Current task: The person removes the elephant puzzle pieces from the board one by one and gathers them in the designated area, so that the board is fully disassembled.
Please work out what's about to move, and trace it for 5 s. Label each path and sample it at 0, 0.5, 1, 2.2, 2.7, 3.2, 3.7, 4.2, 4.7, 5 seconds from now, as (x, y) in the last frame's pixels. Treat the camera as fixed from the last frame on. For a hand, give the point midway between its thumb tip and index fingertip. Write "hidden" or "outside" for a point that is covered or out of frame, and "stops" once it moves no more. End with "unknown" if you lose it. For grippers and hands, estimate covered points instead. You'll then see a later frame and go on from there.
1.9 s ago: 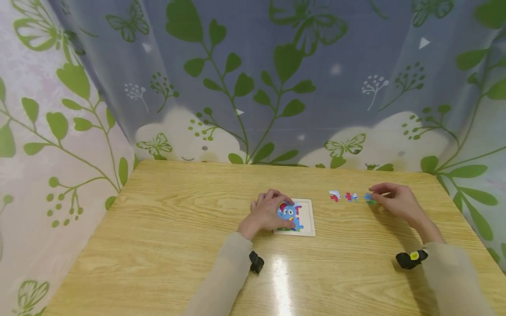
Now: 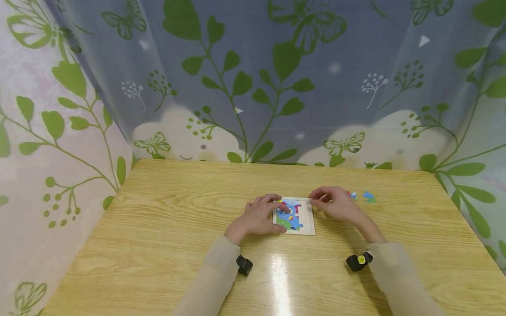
right hand: (308, 199) (302, 202) (300, 203) (297, 204) stops

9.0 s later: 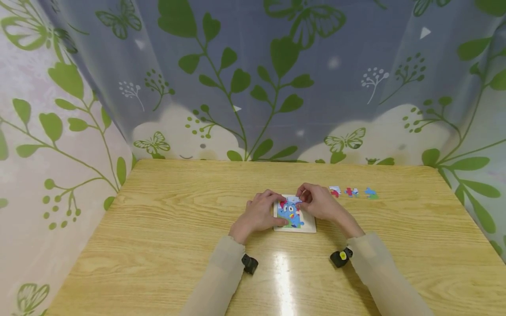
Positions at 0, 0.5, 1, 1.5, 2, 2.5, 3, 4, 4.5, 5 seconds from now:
pale blue puzzle piece with red tips: (293, 200) (293, 200) (294, 199) (295, 200) (310, 203) (325, 207) (336, 206) (340, 207) stops
right hand: (296, 199) (296, 198) (296, 197) (298, 196) (312, 199) (327, 202) (337, 202) (331, 200) (309, 201) (300, 202)

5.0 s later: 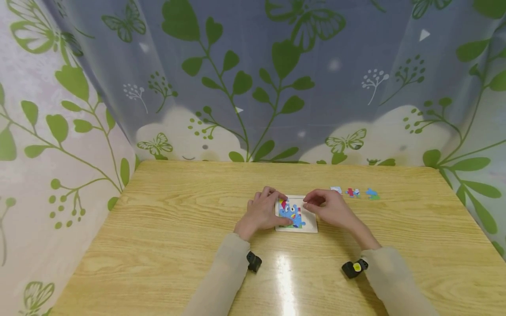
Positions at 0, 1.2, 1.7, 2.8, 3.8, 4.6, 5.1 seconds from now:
right hand: (302, 202) (293, 208) (293, 208) (293, 208) (293, 208) (295, 205) (300, 202)

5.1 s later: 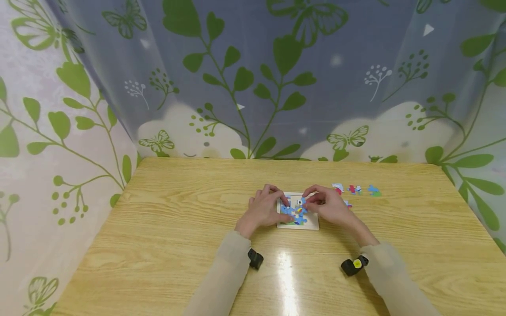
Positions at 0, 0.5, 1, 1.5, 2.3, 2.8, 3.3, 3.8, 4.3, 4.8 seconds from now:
blue puzzle piece with elephant eye: (301, 205) (318, 208) (339, 205) (357, 206) stops
right hand: (302, 199) (317, 201) (338, 199) (355, 199) (359, 197) (357, 198) (350, 199) (330, 205) (308, 210) (302, 215)

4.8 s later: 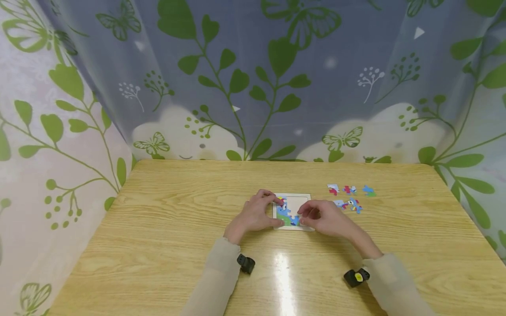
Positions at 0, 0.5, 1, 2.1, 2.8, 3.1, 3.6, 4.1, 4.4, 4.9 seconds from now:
blue and green puzzle piece with elephant foot: (295, 221) (295, 221) (295, 221) (295, 221) (296, 220) (298, 219) (309, 216) (330, 212) (342, 212) (360, 210)
right hand: (298, 216) (295, 219) (294, 219) (295, 218) (299, 217) (300, 215) (311, 212) (332, 209) (344, 207) (360, 205)

